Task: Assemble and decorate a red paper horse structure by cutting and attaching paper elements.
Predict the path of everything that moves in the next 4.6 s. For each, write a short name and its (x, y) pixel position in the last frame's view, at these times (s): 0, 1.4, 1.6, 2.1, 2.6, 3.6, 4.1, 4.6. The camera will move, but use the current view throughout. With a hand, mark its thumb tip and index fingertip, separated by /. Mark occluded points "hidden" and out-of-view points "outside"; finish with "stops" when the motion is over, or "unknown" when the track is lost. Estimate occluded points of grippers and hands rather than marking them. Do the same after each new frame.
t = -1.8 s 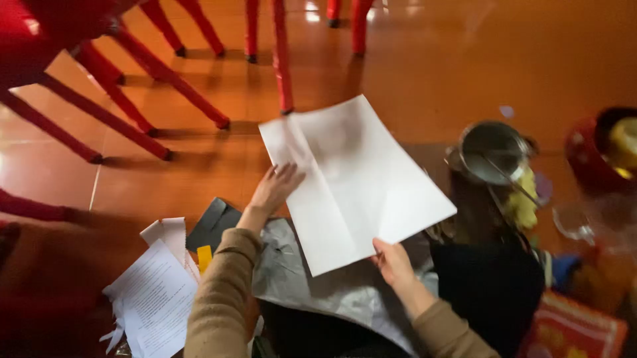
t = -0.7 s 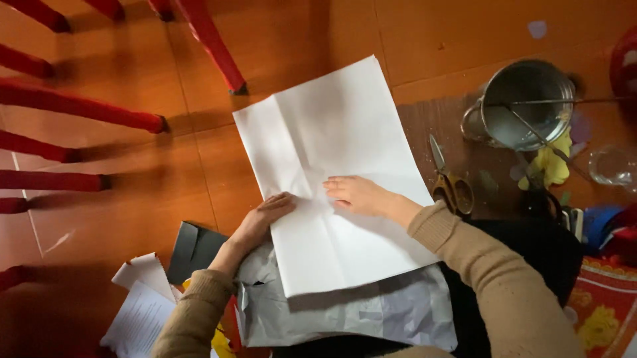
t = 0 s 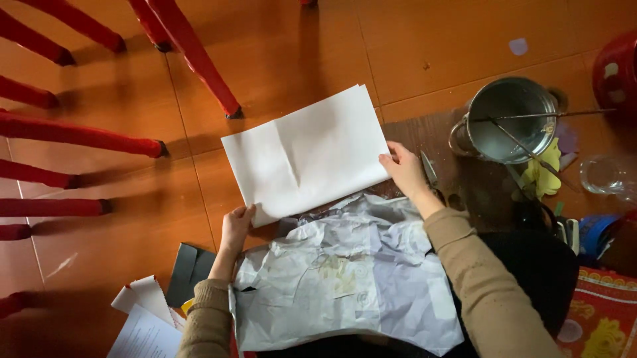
large white paper sheet: (307, 154) (302, 152) (303, 152) (308, 153) (304, 154) (303, 158) (322, 165) outside
left hand: (254, 208)/(254, 214) (290, 210)/(292, 188) (294, 210)/(294, 187) (294, 215)/(287, 185) (266, 223)/(245, 215) (263, 222)/(256, 222) (271, 219)/(267, 216) outside
right hand: (375, 158)/(380, 143) (378, 149)/(375, 138) (360, 141)/(368, 136) (311, 184)/(306, 159) (357, 168)/(358, 145) (357, 169)/(358, 146) (355, 155)/(357, 117) outside

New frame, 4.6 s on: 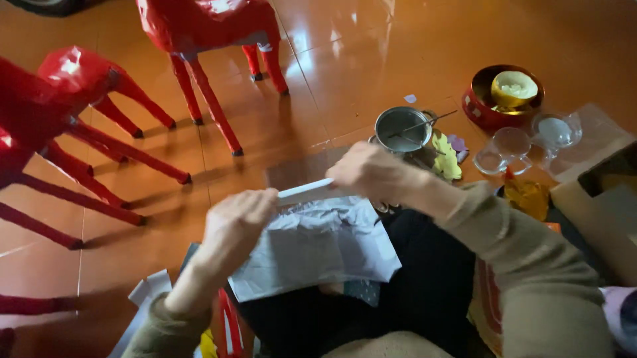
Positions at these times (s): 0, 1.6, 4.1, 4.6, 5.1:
large white paper sheet: (304, 191) (365, 187) hidden (162, 170) (171, 200)
crumpled grey-white paper: (317, 247) (317, 247) (256, 258) (299, 255) (317, 264)
left hand: (265, 201)/(272, 198) (280, 219)/(279, 218) unknown
right hand: (329, 186)/(340, 180) (443, 148)/(436, 144) (306, 219)/(315, 219) (303, 257)/(306, 253) (364, 278)/(366, 283)

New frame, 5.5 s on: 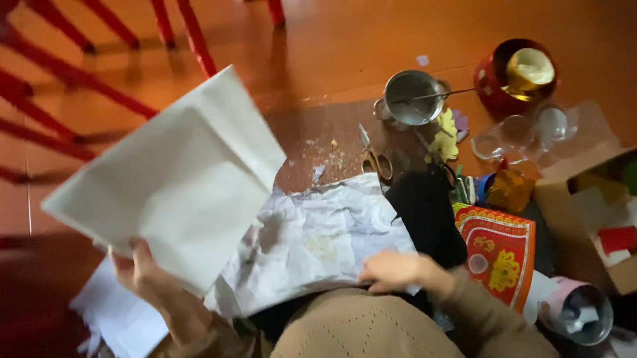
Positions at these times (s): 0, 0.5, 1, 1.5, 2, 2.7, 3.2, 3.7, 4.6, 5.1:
large white paper sheet: (174, 184) (278, 122) (287, 159) (314, 179) (316, 170) (316, 176) (319, 177) (322, 176) (324, 173) (324, 179)
crumpled grey-white paper: (318, 244) (320, 242) (305, 258) stops
gold-handled scissors: (372, 157) (372, 157) (372, 157) (372, 157) (372, 157) (372, 157) (372, 157) (380, 160) (351, 182) (339, 225)
left hand: (141, 235)/(125, 218) (219, 167)/(216, 164) (263, 189)/(263, 174) (272, 210)/(266, 198) (278, 197)/(275, 195) (278, 207)/(271, 199) (282, 206)/(274, 199) (285, 206)/(278, 202) (289, 204)/(285, 200) (288, 207)/(283, 203)
right hand: (367, 286)/(362, 283) (291, 328)/(275, 317) (307, 204)/(298, 182) (322, 130)/(321, 129) (339, 214)/(332, 200) (365, 193)/(365, 189) (379, 177)/(380, 176) (389, 173)/(386, 150) (356, 194)/(356, 175) (331, 233)/(335, 228)

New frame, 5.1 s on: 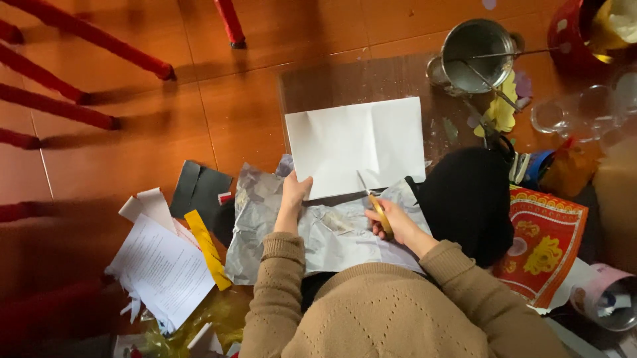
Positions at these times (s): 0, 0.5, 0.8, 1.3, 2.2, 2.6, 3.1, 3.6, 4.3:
gold-handled scissors: (376, 207) (328, 228) (324, 217) (323, 217) (320, 207) (319, 200) (319, 200) (311, 184) (309, 161)
left hand: (314, 178)/(309, 172) (304, 181)/(300, 182) (304, 179)/(302, 182) (305, 177)/(302, 181) (304, 181)/(302, 185) (298, 150)/(297, 161) (298, 152)/(298, 164) stops
right hand: (364, 211)/(367, 205) (328, 208)/(318, 229) (321, 202)/(312, 217) (319, 202)/(310, 217) (310, 194)/(309, 209) (309, 187)/(307, 200) (313, 177)/(307, 199) (301, 169)/(299, 185) (295, 147)/(298, 167)

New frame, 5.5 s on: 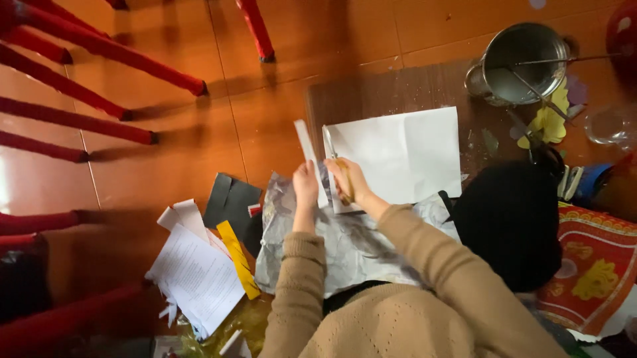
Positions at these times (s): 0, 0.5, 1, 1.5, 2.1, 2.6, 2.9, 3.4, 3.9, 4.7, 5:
gold-handled scissors: (340, 173) (394, 241) (410, 233) (394, 248) (365, 241) (365, 243) (362, 228) (358, 219) (354, 204) (354, 185) (351, 185)
narrow white paper strip: (310, 161) (299, 143) stops
left hand: (310, 162)/(316, 173) (331, 177)/(320, 182) (356, 204)/(342, 197) (350, 206)/(344, 204) (346, 200)/(341, 206) (348, 193)/(342, 202) (345, 190)/(339, 198) (340, 185)/(338, 190) (340, 182)/(339, 187) stops
right hand: (327, 162)/(329, 174) (389, 225)/(380, 250) (408, 211)/(395, 223) (385, 230)/(382, 249) (360, 222)/(349, 241) (353, 230)/(351, 243) (353, 214)/(348, 228) (350, 203)/(346, 214) (345, 188)/(341, 202) (341, 172)/(340, 187) (337, 173)/(340, 188)

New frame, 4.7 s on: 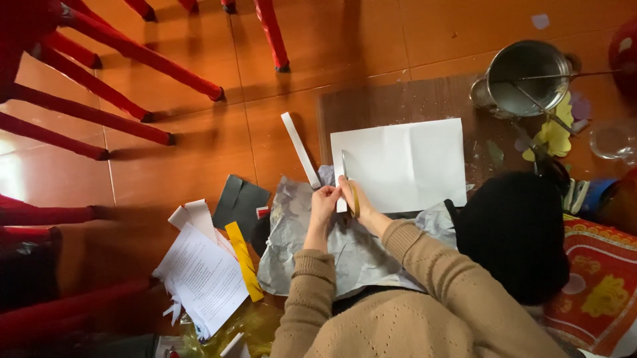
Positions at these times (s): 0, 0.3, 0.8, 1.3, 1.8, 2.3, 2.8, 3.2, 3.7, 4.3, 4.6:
large white paper sheet: (399, 166) (399, 167) (408, 171) (408, 171) (408, 171) (407, 166) (591, 159) outside hidden hidden hidden
gold-handled scissors: (350, 189) (348, 189) (350, 174) (366, 164) (506, 146) (501, 145) (501, 145) (501, 145) (501, 145) (480, 135) (482, 132)
narrow white paper strip: hidden hidden (341, 176) (332, 168) (337, 184) (349, 195) (331, 162) (369, 172) (359, 186) (322, 243) (303, 230)
left hand: (340, 187)/(340, 191) (341, 188)/(341, 191) (343, 191)/(342, 197) (336, 183)/(337, 185) (334, 191)/(337, 191) (351, 204)/(349, 204) (347, 189)/(344, 177) (372, 191)/(374, 178) (365, 197)/(365, 190) (314, 209)/(311, 213) (300, 210)/(300, 211)
right hand: (338, 176)/(337, 191) (335, 177)/(338, 193) (337, 159)/(338, 174) (352, 161)/(360, 157) (486, 146)/(484, 139) (457, 164)/(478, 152) outside outside (381, 230)/(384, 243) (468, 164)/(471, 153) (474, 154)/(488, 144)

